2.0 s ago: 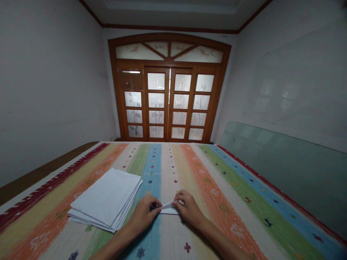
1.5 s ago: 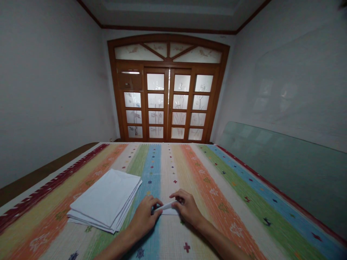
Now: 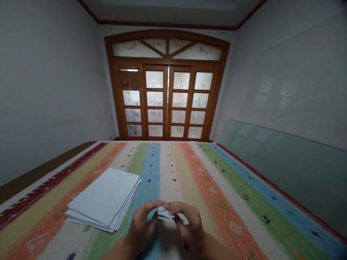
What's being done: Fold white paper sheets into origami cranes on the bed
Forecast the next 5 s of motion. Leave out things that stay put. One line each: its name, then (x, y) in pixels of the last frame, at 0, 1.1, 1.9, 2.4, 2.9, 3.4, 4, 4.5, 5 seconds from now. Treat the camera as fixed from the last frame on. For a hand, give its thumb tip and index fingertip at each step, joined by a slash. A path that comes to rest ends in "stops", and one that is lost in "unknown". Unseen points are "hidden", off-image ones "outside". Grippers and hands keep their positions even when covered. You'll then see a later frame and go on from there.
left hand: (157, 212)/(163, 206) (157, 218)/(167, 217) (163, 215)/(168, 206) (165, 213)/(167, 207) (165, 208)/(164, 203) (166, 211)/(166, 205) (164, 207)/(163, 200) (164, 207)/(163, 202) (164, 214)/(165, 208)
right hand: (174, 214)/(169, 215) (174, 215)/(169, 221) (172, 213)/(169, 209) (169, 209)/(171, 205) (164, 211)/(171, 195) (168, 206)/(167, 206) (168, 212)/(165, 203) (168, 211)/(171, 196) (169, 210)/(170, 196)

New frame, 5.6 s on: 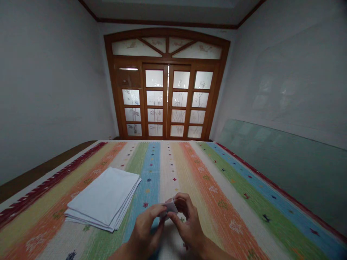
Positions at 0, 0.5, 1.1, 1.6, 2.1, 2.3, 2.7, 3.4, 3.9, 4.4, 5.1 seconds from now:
left hand: (162, 217)/(167, 210) (159, 217)/(164, 219) (157, 214)/(164, 215) (160, 212)/(161, 217) (161, 202)/(155, 194) (162, 201)/(155, 197) (162, 211)/(164, 201) (161, 200)/(159, 205) (159, 204)/(162, 205) (163, 212)/(163, 198) (163, 206)/(163, 198)
right hand: (167, 213)/(173, 202) (173, 217)/(170, 206) (176, 213)/(168, 211) (175, 211)/(171, 209) (172, 199)/(174, 196) (172, 197)/(175, 194) (171, 199)/(173, 200) (170, 201)/(171, 206) (170, 201)/(172, 198) (169, 207)/(171, 201) (171, 207)/(168, 199)

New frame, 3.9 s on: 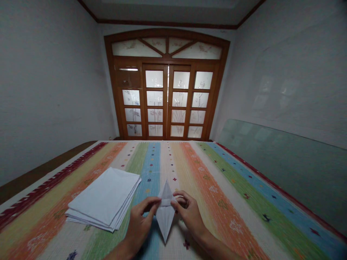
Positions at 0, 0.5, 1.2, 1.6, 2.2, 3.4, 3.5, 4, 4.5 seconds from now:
folded white origami paper: (165, 210) (164, 206) (165, 209) (164, 200) (163, 208) (163, 213) (163, 215) (165, 210) (165, 208)
left hand: (159, 203)/(161, 204) (163, 212)/(163, 197) (163, 205)/(163, 197) (160, 201)/(163, 198) (158, 197)/(160, 209) (159, 213)/(162, 205) (158, 212)/(162, 205) (160, 207)/(160, 211) (165, 207)/(164, 206)
right hand: (169, 200)/(172, 198) (168, 207)/(171, 201) (171, 207)/(168, 199) (171, 202)/(166, 203) (169, 202)/(166, 204) (171, 208)/(166, 204) (172, 207)/(166, 205) (169, 207)/(170, 213) (167, 207)/(171, 213)

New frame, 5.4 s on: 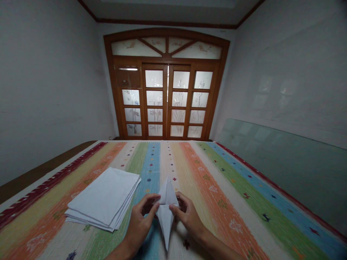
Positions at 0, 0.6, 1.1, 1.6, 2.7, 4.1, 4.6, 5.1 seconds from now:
folded white origami paper: (166, 209) (165, 213) (166, 213) (166, 208) (165, 201) (166, 207) (166, 205) (165, 208)
left hand: (160, 203)/(161, 200) (159, 203)/(160, 206) (164, 205)/(162, 203) (165, 211)/(166, 203) (162, 205)/(164, 203) (163, 206)/(161, 204) (160, 205)/(159, 210) unknown
right hand: (169, 205)/(168, 203) (165, 211)/(167, 196) (165, 214)/(169, 192) (168, 207)/(172, 189) (170, 203)/(169, 201) (169, 204)/(171, 190) (171, 204)/(170, 207) (172, 203)/(168, 205)

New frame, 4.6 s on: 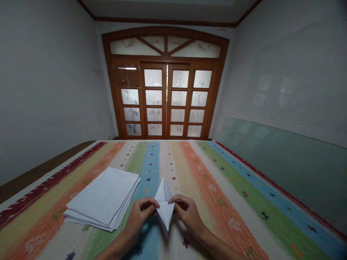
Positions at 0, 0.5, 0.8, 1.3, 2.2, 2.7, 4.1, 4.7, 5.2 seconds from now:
folded white origami paper: (165, 204) (165, 208) (164, 207) (162, 206) (163, 200) (164, 209) (161, 217) (165, 211) (164, 210)
right hand: (170, 204)/(169, 206) (171, 203)/(167, 205) (167, 205)/(170, 201) (165, 207)/(169, 193) (166, 206)/(167, 198) (172, 199)/(173, 190) (163, 212)/(164, 203) (171, 205)/(171, 206) (167, 207)/(169, 198)

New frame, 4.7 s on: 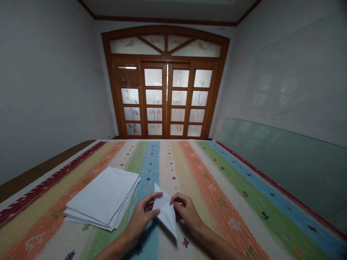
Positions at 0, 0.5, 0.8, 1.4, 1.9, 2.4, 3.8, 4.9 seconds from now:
folded white origami paper: (165, 210) (164, 209) (163, 208) (166, 206) (163, 205) (162, 204) (166, 213) (162, 209)
left hand: (162, 210)/(162, 195) (163, 210)/(160, 190) (162, 212)/(159, 193) (164, 207)/(164, 196) (160, 200)/(160, 203) (156, 197)/(158, 195) (163, 206)/(160, 211) (160, 208)/(160, 195)
right hand: (171, 204)/(171, 205) (167, 207)/(169, 198) (168, 206)/(169, 196) (171, 200)/(171, 202) (170, 199)/(170, 191) (171, 197)/(171, 192) (170, 201)/(167, 197) (167, 206)/(166, 199)

